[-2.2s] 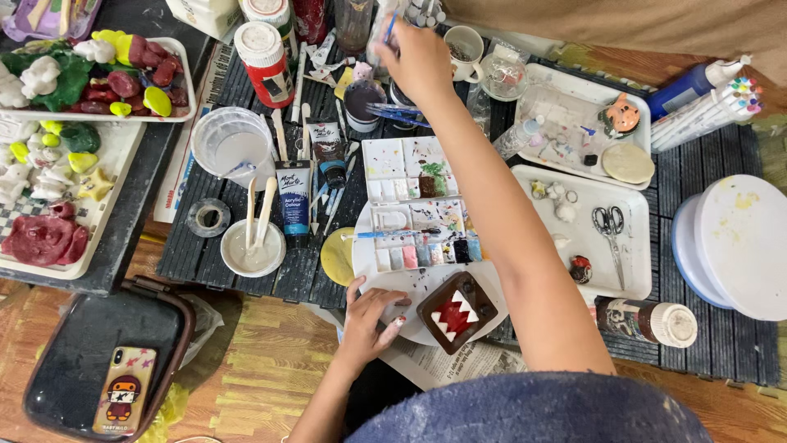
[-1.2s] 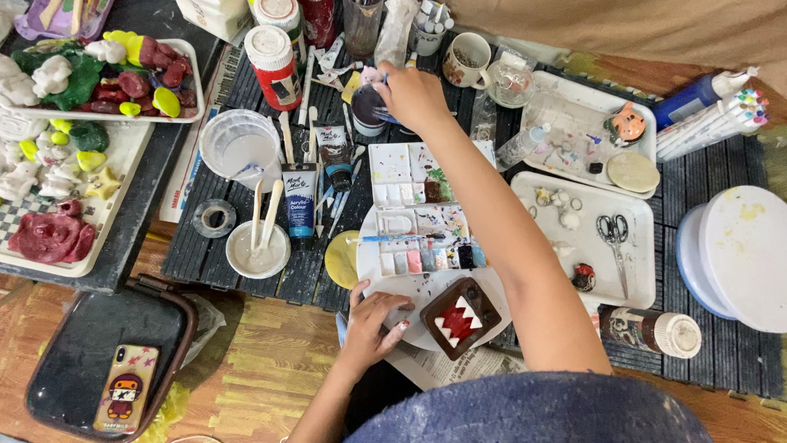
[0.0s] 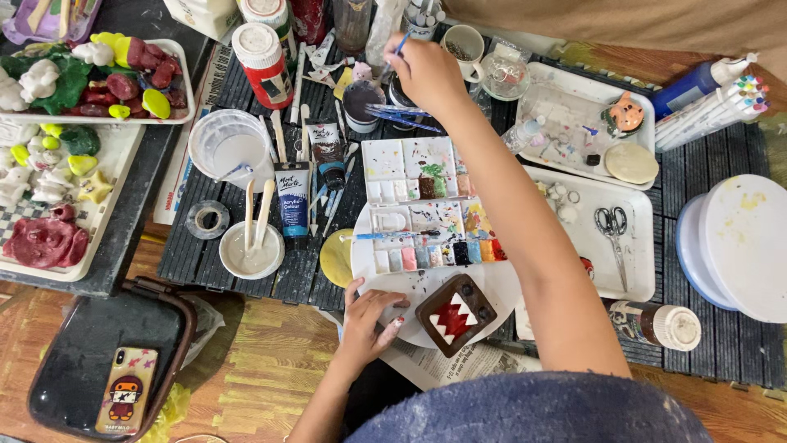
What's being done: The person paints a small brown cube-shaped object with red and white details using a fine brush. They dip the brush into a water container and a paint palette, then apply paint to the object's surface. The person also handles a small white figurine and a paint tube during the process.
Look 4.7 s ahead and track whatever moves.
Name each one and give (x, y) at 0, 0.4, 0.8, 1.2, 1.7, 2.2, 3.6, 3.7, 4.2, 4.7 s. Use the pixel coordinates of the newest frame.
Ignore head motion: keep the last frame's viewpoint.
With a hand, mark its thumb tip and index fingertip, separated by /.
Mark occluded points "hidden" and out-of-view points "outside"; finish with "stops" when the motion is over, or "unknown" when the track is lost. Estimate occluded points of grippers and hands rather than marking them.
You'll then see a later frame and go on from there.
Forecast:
fine paintbrush with blue handle: (398, 52) (471, 62) (649, 289) (606, 322) (593, 342) (615, 351) (515, 179) (481, 149) (453, 140) (454, 148)
brown block figure with red mouth and white teeth: (455, 314) (455, 314) (455, 314) (455, 314) (455, 314) (455, 314) (447, 312) (448, 313) (443, 310) (439, 310)
left hand: (404, 319)/(400, 299) (395, 324)/(393, 305) (390, 306)/(388, 302) (385, 301)/(387, 297) (390, 303)/(390, 301) (388, 302)/(389, 300) (422, 346)/(418, 267) (428, 352)/(419, 267) (426, 349)/(418, 268) (420, 344)/(412, 265)
right hand: (387, 54)/(390, 53) (471, 67)/(469, 61) (666, 291)/(665, 287) (623, 322)/(616, 325) (609, 354)/(609, 346) (620, 347)/(617, 347) (506, 177)/(508, 174) (473, 151)/(477, 149) (443, 144)/(447, 141) (442, 153)/(446, 150)

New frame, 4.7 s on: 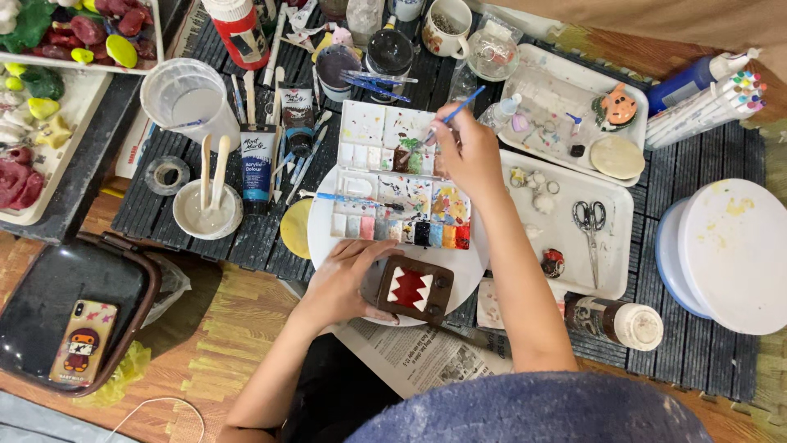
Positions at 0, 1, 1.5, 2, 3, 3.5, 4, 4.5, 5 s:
fine paintbrush with blue handle: (444, 122) (485, 123) (461, 236) (434, 226) (434, 221) (436, 221) stops
right hand: (431, 127)/(436, 123) (479, 118)/(476, 117) (452, 234)/(450, 237) (429, 223)/(425, 228) (427, 221)/(420, 225) (430, 219)/(425, 225) (431, 218)/(426, 225) stops

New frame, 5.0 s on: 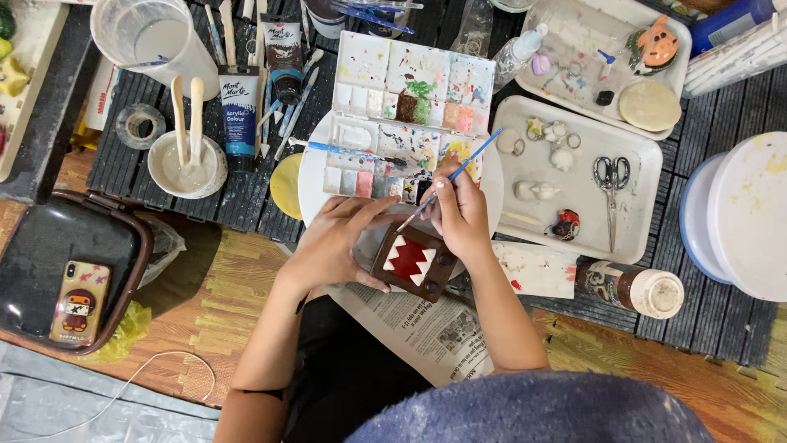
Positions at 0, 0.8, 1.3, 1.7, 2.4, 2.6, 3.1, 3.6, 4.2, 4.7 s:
fine paintbrush with blue handle: (448, 181) (472, 172) (404, 186) (395, 190) (394, 187) (393, 186) (394, 186) (394, 186) (411, 190) (552, 242)
right hand: (443, 178)/(434, 185) (463, 172)/(453, 184) (393, 198)/(398, 195) (384, 202)/(392, 199) (382, 200)/(389, 198) (383, 199)/(390, 197) (382, 198)/(389, 197) (381, 197)/(390, 197) (403, 187)/(407, 189) (555, 234)/(552, 237)

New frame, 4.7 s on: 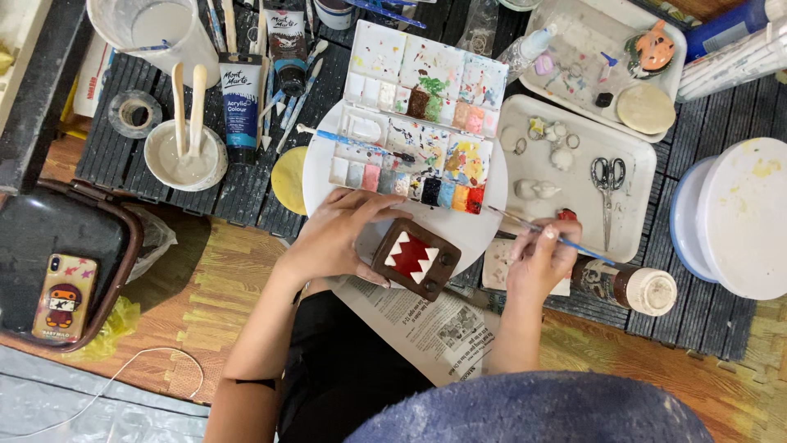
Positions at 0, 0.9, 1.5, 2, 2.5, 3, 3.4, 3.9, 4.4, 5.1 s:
fine paintbrush with blue handle: (551, 235) (567, 290) (510, 226) (476, 202) (473, 202) (470, 199) (536, 264) (518, 281) (518, 285) (490, 316)
left hand: (384, 287)/(400, 195) (378, 289)/(396, 199) (381, 297)/(390, 201) (382, 289)/(392, 197) (380, 287)/(393, 195) (377, 284)/(389, 196) (376, 279)/(366, 227) (369, 278)/(369, 231) (372, 281)/(369, 233) (372, 285)/(365, 237)
right hand: (554, 227)/(550, 229) (561, 286)/(563, 275) (502, 227)/(491, 232) (465, 206)/(456, 218) (464, 210)/(453, 222) (460, 208)/(452, 220) (514, 260)/(509, 250) (493, 280)/(488, 270) (488, 283)/(486, 270) (455, 289)/(471, 282)

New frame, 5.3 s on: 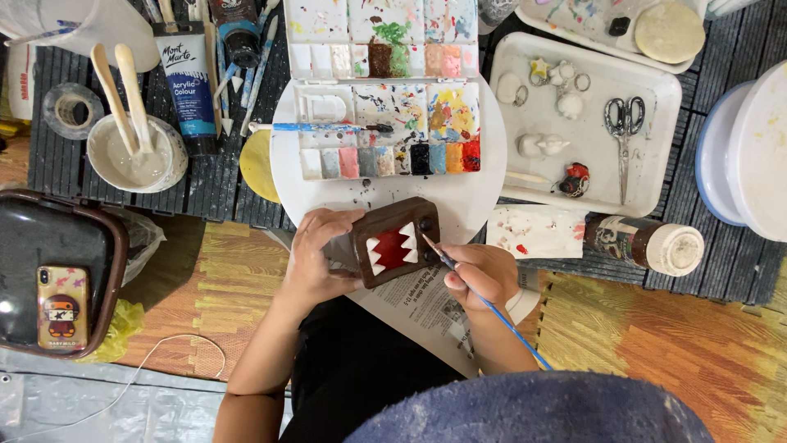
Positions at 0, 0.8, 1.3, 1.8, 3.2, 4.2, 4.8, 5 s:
fine paintbrush with blue handle: (487, 303) (478, 300) (478, 298) (478, 298) (482, 305) (521, 263) (472, 228) (475, 225)
left hand: (366, 275)/(346, 227) (365, 277)/(346, 232) (367, 275)/(347, 232) (369, 275)/(347, 232) (368, 274)/(346, 232) (377, 277)/(343, 223) (394, 282)/(366, 227) (393, 282)/(369, 227)
right hand: (444, 274)/(466, 263) (438, 273)/(459, 262) (439, 271)/(459, 262) (439, 268)/(459, 260) (441, 276)/(459, 266) (512, 244)/(506, 230) (436, 221)/(457, 204) (439, 227)/(463, 206)

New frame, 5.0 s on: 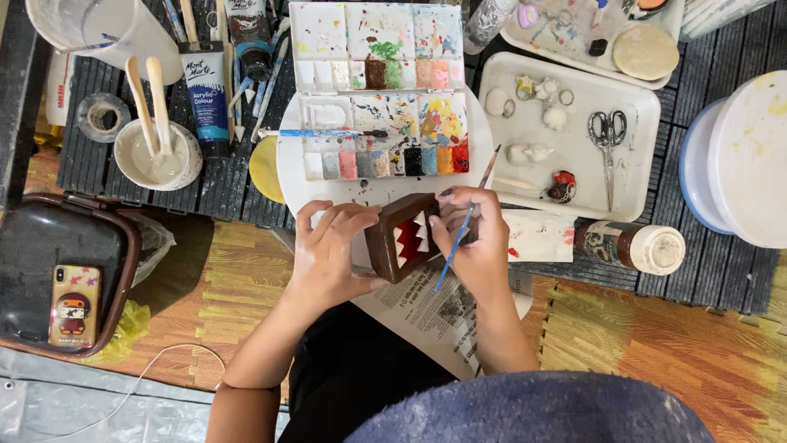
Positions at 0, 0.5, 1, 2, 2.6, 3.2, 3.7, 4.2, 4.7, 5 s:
fine paintbrush with blue handle: (467, 219) (521, 234) (551, 237) (523, 244) (507, 249) (564, 175) outside outside outside outside
brown block figure with red mouth and white teeth: (402, 236) (384, 233) (359, 236) (361, 246) (371, 230) (387, 236) stops
left hand: (391, 274)/(368, 215) (377, 270)/(340, 208) (357, 275)/(311, 206) (329, 267)/(319, 224) (353, 264)/(329, 179) (342, 263)/(307, 196) (287, 248)/(280, 187) (289, 252)/(271, 186) (296, 252)/(274, 186) (297, 253)/(273, 187)
right hand: (434, 222)/(456, 201) (496, 215)/(513, 213) (542, 219)/(544, 199) (504, 231)/(516, 206) (499, 241)/(489, 212) (533, 154)/(535, 151) outside outside outside outside

